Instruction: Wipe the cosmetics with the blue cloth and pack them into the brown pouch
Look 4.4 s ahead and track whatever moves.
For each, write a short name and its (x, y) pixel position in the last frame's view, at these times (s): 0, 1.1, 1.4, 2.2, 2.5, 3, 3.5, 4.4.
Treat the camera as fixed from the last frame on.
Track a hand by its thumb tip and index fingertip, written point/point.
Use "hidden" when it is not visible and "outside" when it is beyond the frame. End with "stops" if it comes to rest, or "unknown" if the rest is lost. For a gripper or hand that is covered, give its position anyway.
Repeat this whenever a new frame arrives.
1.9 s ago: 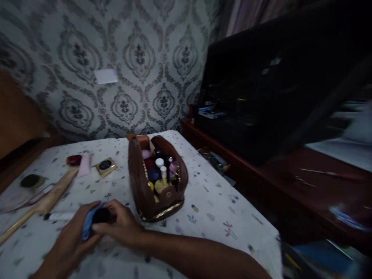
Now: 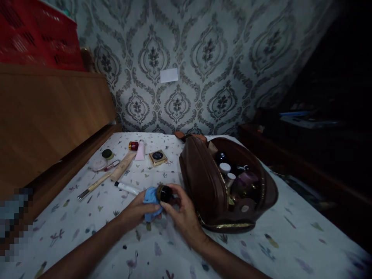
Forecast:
blue cloth: (151, 198) (151, 197) (171, 154) (177, 155) (170, 193) (160, 188) (156, 199) (149, 205)
small jar with black lid: (164, 194) (164, 201) (165, 197) (167, 193) (176, 201) (162, 202) stops
left hand: (160, 205)/(161, 198) (160, 193)/(163, 191) (170, 162)/(175, 159) (171, 159)/(178, 152) (169, 208)/(171, 190) (161, 190)/(157, 197) (160, 187)/(162, 208) (159, 188)/(154, 209)
right hand: (162, 202)/(164, 189) (161, 209)/(161, 192) (162, 203)/(164, 192) (162, 198)/(166, 188) (162, 200)/(166, 194) (156, 208)/(163, 198) (163, 207)/(158, 196) (158, 208)/(161, 194)

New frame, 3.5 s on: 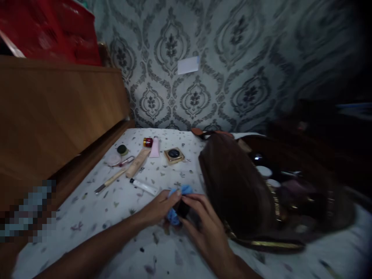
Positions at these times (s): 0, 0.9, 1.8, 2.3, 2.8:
blue cloth: (176, 203) (168, 209) (174, 200) (177, 199) (224, 221)
small jar with black lid: (183, 208) (185, 209) (186, 206) (190, 208) (297, 244)
left hand: (181, 190)/(182, 213) (180, 191)/(173, 213) (184, 199)/(178, 206) (189, 213)/(179, 208) (228, 210)/(224, 222)
right hand: (184, 213)/(180, 201) (179, 214)/(182, 198) (181, 214)/(182, 195) (185, 216)/(185, 199) (272, 243)/(300, 217)

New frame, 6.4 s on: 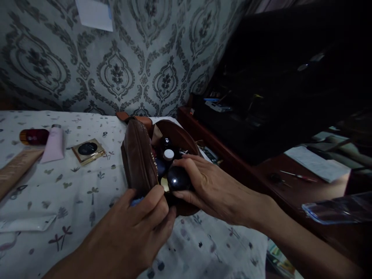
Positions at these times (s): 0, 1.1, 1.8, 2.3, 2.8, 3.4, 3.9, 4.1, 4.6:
blue cloth: (136, 202) (137, 202) (138, 201) (134, 203) (126, 206) (127, 205) (124, 206) stops
small jar with black lid: (178, 181) (195, 146) (185, 172) (181, 173) (178, 159) (178, 155) (176, 154) (176, 155) (179, 156)
left hand: (164, 224)/(175, 209) (162, 220)/(175, 209) (164, 220)/(173, 209) (163, 217)/(172, 208) (158, 229)/(171, 212) (164, 235)/(172, 212) (161, 239)/(170, 212) (158, 241)/(170, 213) (147, 231)/(168, 218)
right hand: (171, 195)/(171, 176) (192, 146)/(191, 139) (183, 180)/(175, 158) (176, 186)/(176, 165) (170, 165)/(178, 159) (172, 165)/(178, 157) (171, 164)/(175, 155) stops

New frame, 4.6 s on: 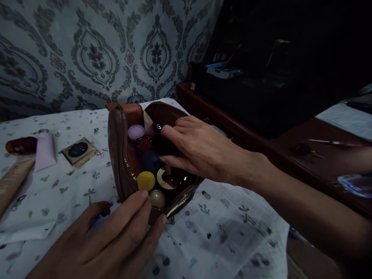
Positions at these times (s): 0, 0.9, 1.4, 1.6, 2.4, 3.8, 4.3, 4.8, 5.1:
blue cloth: (100, 222) (99, 222) (100, 222) (100, 222) (110, 252) (115, 245) (108, 234) (114, 225) (55, 218)
small jar with black lid: (169, 146) (179, 192) (166, 193) (162, 191) (168, 193) hidden hidden hidden hidden
left hand: (130, 245)/(160, 223) (133, 251)/(157, 227) (132, 254)/(155, 230) (132, 250)/(155, 230) (111, 254)/(134, 213) (115, 236)/(129, 211) (109, 235)/(117, 209) (109, 225)/(112, 215) (44, 219)/(57, 202)
right hand: (160, 158)/(165, 144) (181, 208)/(174, 194) (175, 201)/(168, 196) (169, 202)/(164, 196) (169, 207)/(160, 204) (160, 199)/(158, 182) unknown

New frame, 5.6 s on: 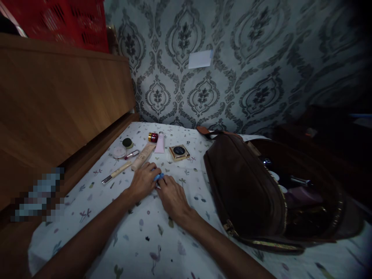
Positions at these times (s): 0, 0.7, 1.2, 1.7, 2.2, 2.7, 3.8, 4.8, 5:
blue cloth: (159, 178) (149, 169) (155, 170) (161, 176) (163, 178) (169, 190) (167, 189) (168, 203) (167, 203)
slim white tube with black cap: (156, 178) (167, 175) (172, 173) (173, 173) (173, 178) (186, 193) (188, 192) (185, 200) (186, 200)
beige tube: (144, 156) (146, 152) (149, 153) (152, 155) (151, 156) (153, 159) stops
left hand: (155, 175)/(160, 176) (142, 168)/(146, 162) (152, 168)/(151, 164) (156, 175)/(162, 167) (154, 180)/(166, 167) (169, 175)/(169, 180) (166, 182)/(169, 168) (177, 187)/(170, 192) (177, 185)/(172, 190)
right hand: (161, 187)/(158, 185) (175, 183)/(175, 186) (178, 180)/(178, 184) (178, 179)/(178, 185) (177, 182)/(177, 191) (186, 192)/(182, 202) (184, 195)/(180, 193) (179, 204)/(180, 205) (180, 203)/(180, 204)

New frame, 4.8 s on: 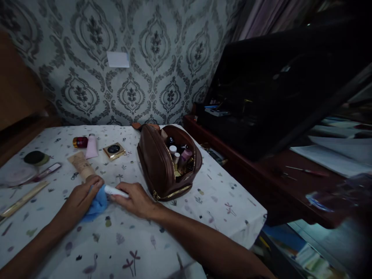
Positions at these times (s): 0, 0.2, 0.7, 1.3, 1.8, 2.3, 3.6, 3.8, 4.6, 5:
blue cloth: (97, 203) (98, 203) (96, 200) (96, 210) (109, 202) (89, 224) (98, 196) (95, 200) (90, 203) (94, 201)
slim white tube with black cap: (115, 191) (116, 191) (114, 196) (104, 181) (108, 188) (118, 183) (110, 190) (110, 184) stops
left hand: (103, 182)/(101, 191) (105, 181)/(103, 188) (100, 176)/(104, 178) (106, 180)/(106, 190) (111, 187)/(107, 200) (114, 198)/(113, 200) (111, 197)/(108, 192) (107, 192)/(105, 190) (105, 188)/(102, 188) (108, 191)/(104, 188)
right hand: (111, 197)/(113, 198) (111, 196)/(113, 197) (108, 188)/(111, 201) (109, 187)/(115, 188) (109, 185)/(113, 185) (125, 168)/(126, 171) (116, 182)/(116, 184) (120, 174)/(125, 176) (121, 175)/(128, 178) (122, 173)/(130, 177)

